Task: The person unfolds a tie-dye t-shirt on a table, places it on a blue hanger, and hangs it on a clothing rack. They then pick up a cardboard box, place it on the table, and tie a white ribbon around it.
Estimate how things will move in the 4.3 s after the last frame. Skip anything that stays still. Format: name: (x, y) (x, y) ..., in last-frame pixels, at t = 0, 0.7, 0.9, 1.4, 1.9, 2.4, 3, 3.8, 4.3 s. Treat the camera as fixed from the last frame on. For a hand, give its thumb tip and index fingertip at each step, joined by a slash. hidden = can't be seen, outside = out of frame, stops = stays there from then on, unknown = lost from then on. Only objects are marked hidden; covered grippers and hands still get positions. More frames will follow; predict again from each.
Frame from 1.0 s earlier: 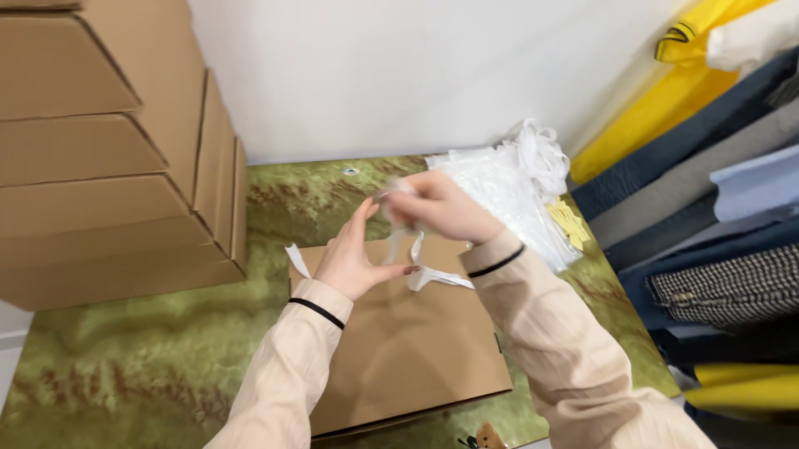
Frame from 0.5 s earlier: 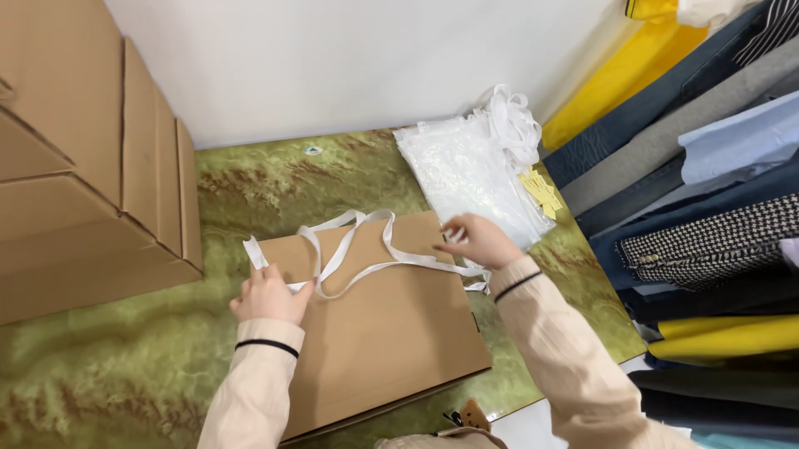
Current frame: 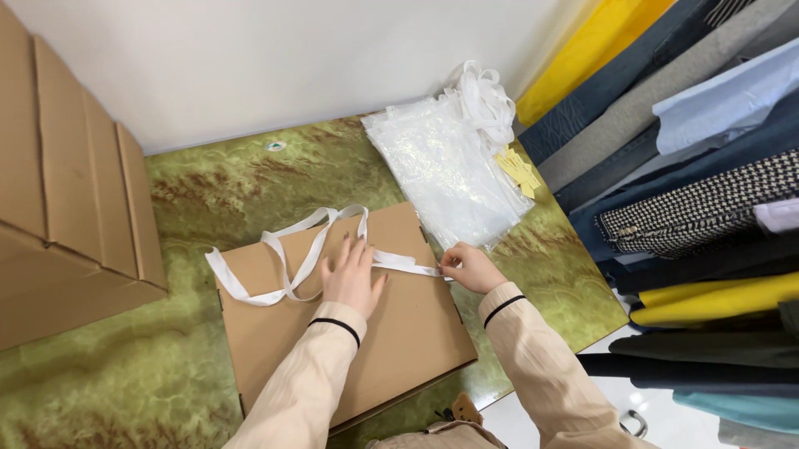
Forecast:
white ribbon: (350, 249) (360, 256) (359, 250) (359, 238) (356, 241) (357, 242) (362, 229) (351, 233) (334, 259)
left hand: (384, 276)/(373, 249) (387, 274)/(387, 260) (429, 279)/(420, 231) (420, 244)/(415, 260) (429, 248)/(415, 267) (417, 254)/(397, 275) (313, 243)/(299, 275) (185, 265)/(186, 302) (302, 237)/(306, 259)
right hand: (440, 272)/(444, 267) (458, 273)/(454, 279) (445, 248)/(446, 258) (445, 279)/(439, 275) (428, 264)/(437, 257) (475, 231)/(472, 230) (506, 181)/(502, 199) (559, 135)/(549, 160) (428, 242)/(424, 170)

